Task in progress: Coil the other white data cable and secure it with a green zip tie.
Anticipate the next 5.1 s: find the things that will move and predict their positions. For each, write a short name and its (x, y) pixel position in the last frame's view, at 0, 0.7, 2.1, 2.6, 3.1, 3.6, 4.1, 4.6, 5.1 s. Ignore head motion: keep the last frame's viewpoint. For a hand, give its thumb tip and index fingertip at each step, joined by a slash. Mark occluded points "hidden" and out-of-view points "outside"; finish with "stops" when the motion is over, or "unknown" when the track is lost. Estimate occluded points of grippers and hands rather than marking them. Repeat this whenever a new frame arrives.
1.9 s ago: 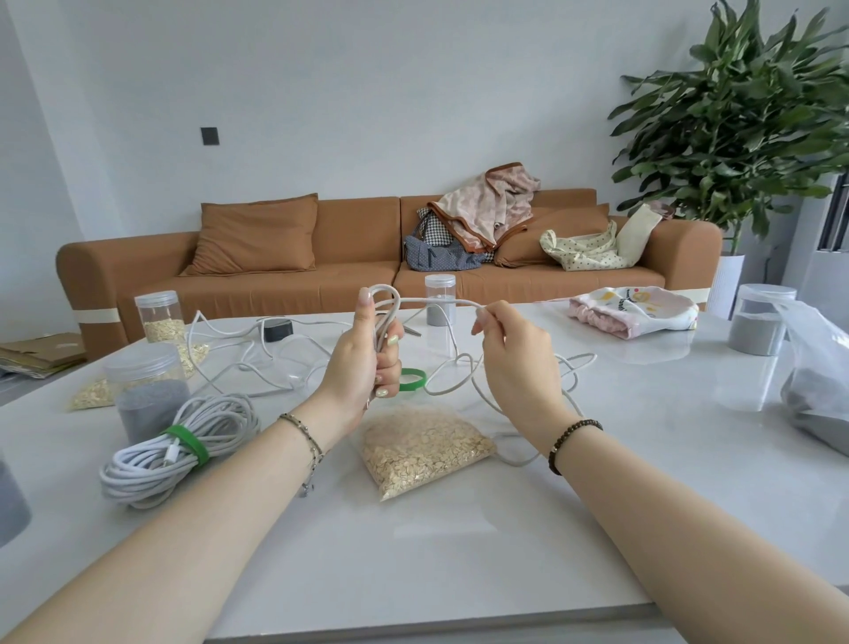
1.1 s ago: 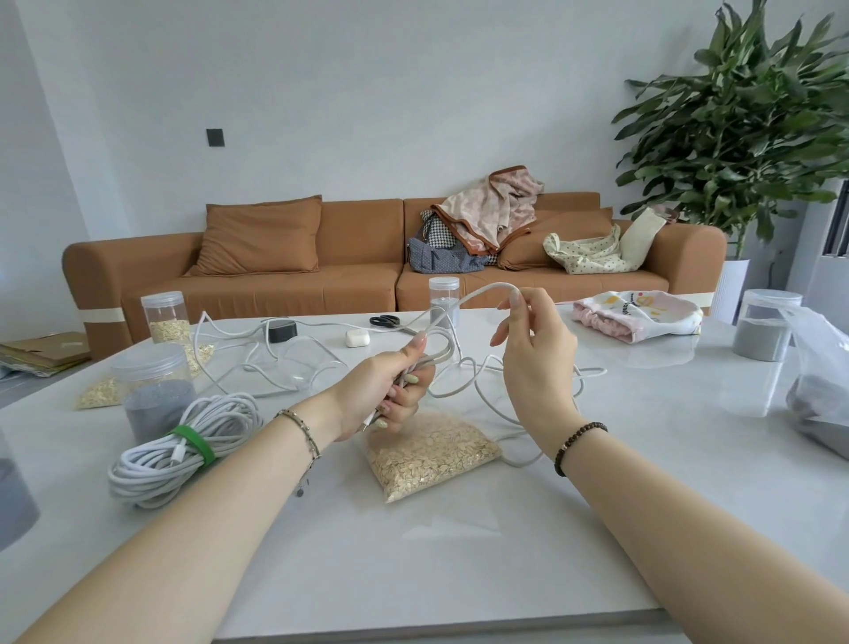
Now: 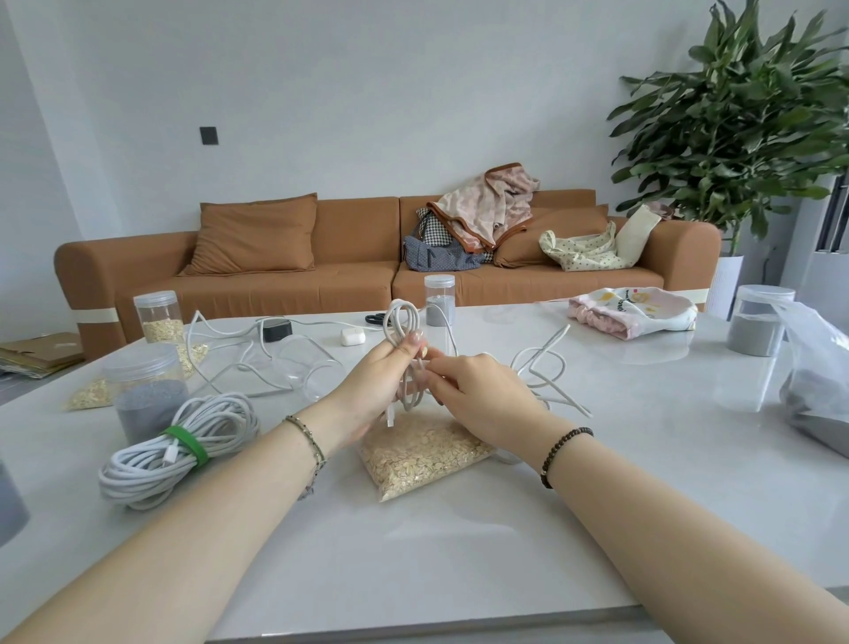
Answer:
white data cable: (407, 348) (310, 327) (401, 366) (402, 366) (414, 380) (414, 379) (379, 320) (382, 313) (410, 325)
left hand: (417, 332)/(436, 356) (304, 293)/(318, 313) (421, 341)/(420, 373) (435, 344)/(415, 377) (448, 375)/(429, 390) (434, 374)/(426, 392) (381, 318)/(389, 333) (379, 298)/(386, 337) (406, 306)/(429, 335)
right hand: (418, 369)/(440, 403) (423, 364)/(440, 385) (436, 352)/(463, 377) (442, 354)/(424, 306) (464, 354)/(433, 335) (463, 357)/(439, 340) (449, 338)/(457, 341) (462, 322)/(458, 328) (443, 336)/(455, 350)

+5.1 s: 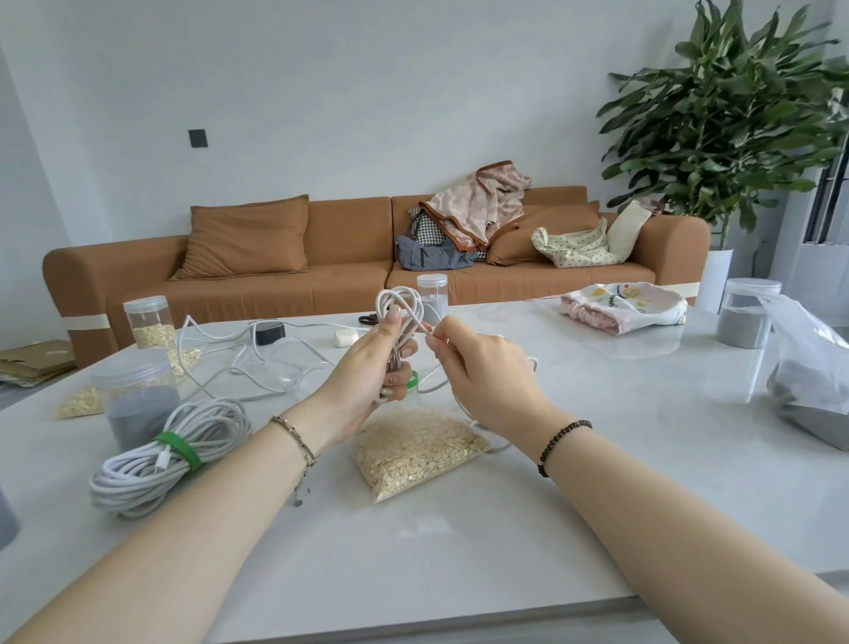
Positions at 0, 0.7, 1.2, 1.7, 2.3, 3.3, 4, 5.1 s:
white data cable: (401, 325) (359, 310) (388, 327) (289, 293) (365, 334) (400, 345) (396, 322) (394, 317)
left hand: (396, 306)/(421, 335) (361, 294)/(374, 321) (402, 316)/(406, 352) (294, 280)/(310, 301) (376, 313)/(380, 336) (418, 340)/(417, 363) (400, 320)/(387, 349) (401, 315)/(391, 348)
right hand: (434, 335)/(447, 349) (422, 353)/(442, 368) (406, 376)/(420, 382) (431, 370)/(458, 392) (420, 360)/(415, 360) (422, 352)/(442, 352) (456, 327)/(462, 335) (435, 345)/(434, 311)

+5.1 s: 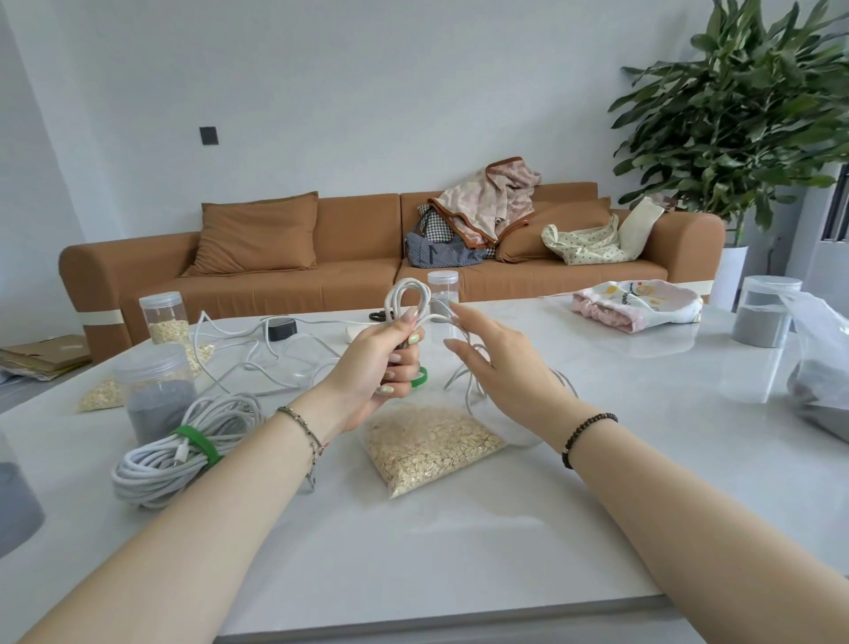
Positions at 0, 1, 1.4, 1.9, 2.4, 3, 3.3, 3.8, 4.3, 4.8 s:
white data cable: (409, 313) (424, 333) (446, 341) (377, 307) (275, 286) (375, 295) (409, 299) (420, 318) stops
left hand: (415, 312)/(406, 345) (450, 339)/(433, 361) (458, 354)/(440, 372) (386, 301)/(385, 329) (286, 280)/(302, 306) (385, 295)/(380, 328) (419, 303)/(398, 339) (436, 316)/(419, 351) (401, 285)/(422, 345) (413, 304)/(416, 345)
right hand: (449, 341)/(448, 308) (454, 322)/(458, 348) (482, 310)/(479, 357) (444, 359)/(449, 372) (450, 341)/(451, 356) (482, 346)/(473, 358) (461, 349)/(448, 324) (457, 320)/(457, 329) (483, 317)/(476, 325) (453, 334)/(454, 343)

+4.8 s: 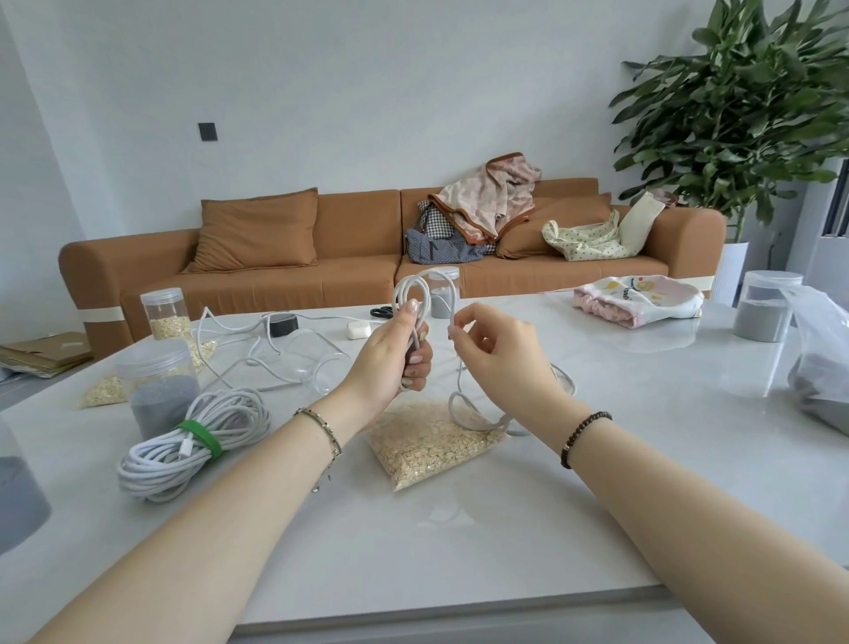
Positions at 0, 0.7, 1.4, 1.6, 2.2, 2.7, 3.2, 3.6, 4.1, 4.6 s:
white data cable: (415, 312) (413, 329) (403, 322) (366, 304) (369, 311) (341, 307) (359, 307) (378, 316) (356, 314) (410, 339)
left hand: (415, 299)/(418, 339) (417, 304)/(437, 328) (411, 300)/(428, 327) (370, 282)/(386, 300) (379, 284)/(383, 299) (349, 287)/(355, 305) (368, 283)/(369, 308) (383, 292)/(387, 319) (361, 291)/(370, 313) (430, 325)/(442, 337)
right hand: (455, 329)/(455, 337) (429, 347)/(439, 356) (420, 353)/(433, 353) (427, 359)/(432, 354) (470, 375)/(431, 377) (496, 343)/(484, 346) (585, 345)/(561, 352) (431, 398)/(421, 373) (447, 350)/(438, 351) (444, 357)/(440, 356)

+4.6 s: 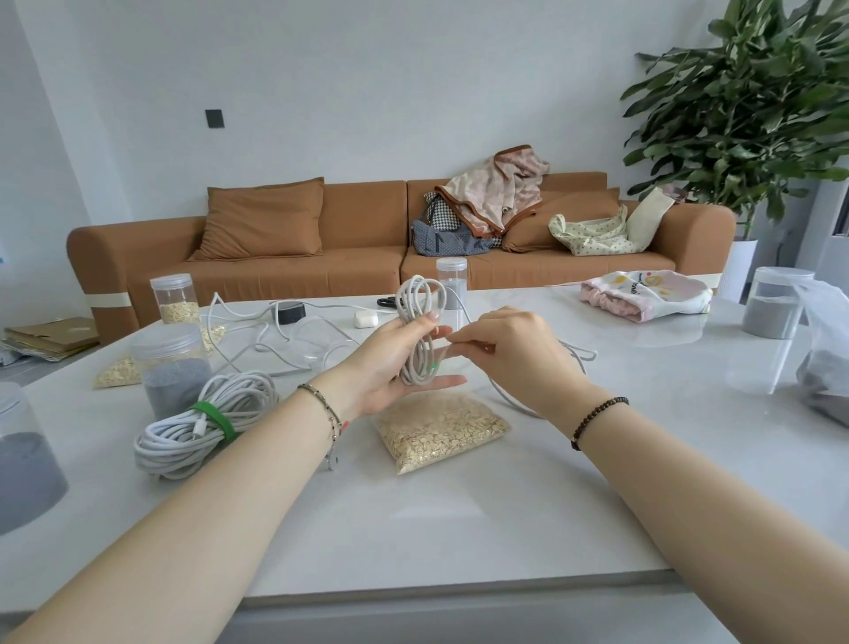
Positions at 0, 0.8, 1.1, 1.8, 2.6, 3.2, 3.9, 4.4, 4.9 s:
white data cable: (421, 327) (437, 327) (404, 304) (387, 300) (386, 296) (398, 300) (394, 300) (433, 330) (465, 358)
left hand: (441, 314)/(452, 326) (461, 336)/(453, 352) (426, 309)/(425, 319) (413, 307)/(409, 316) (412, 299)/(409, 314) (427, 304)/(422, 315) (415, 287)/(410, 303) (440, 293)/(435, 339) (484, 372)/(461, 383)
right hand: (454, 346)/(450, 344) (457, 352)/(480, 357) (485, 339)/(498, 348) (509, 294)/(503, 311) (550, 293)/(545, 306) (470, 339)/(458, 333) (474, 312)/(498, 338) (498, 285)/(499, 294) (478, 294)/(529, 323)

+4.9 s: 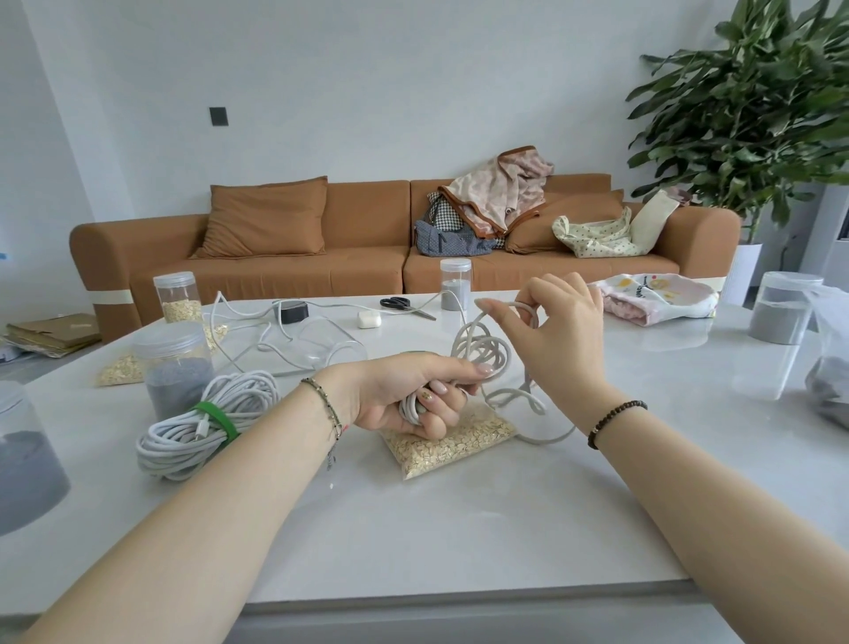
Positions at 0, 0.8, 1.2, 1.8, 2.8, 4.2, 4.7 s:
white data cable: (471, 361) (435, 305) (416, 296) (338, 263) (388, 272) (381, 280) (357, 261)
left hand: (490, 375)/(467, 386) (440, 310)/(430, 331) (431, 290)/(436, 304) (358, 257)/(352, 276) (403, 266)/(401, 283) (398, 263)/(402, 285) (376, 256)/(383, 273)
right hand: (484, 296)/(536, 326) (492, 334)/(479, 285) (473, 328)/(465, 325) (593, 347)/(582, 355) (447, 330)/(444, 350) (437, 345)/(460, 374) (456, 347)/(487, 367)

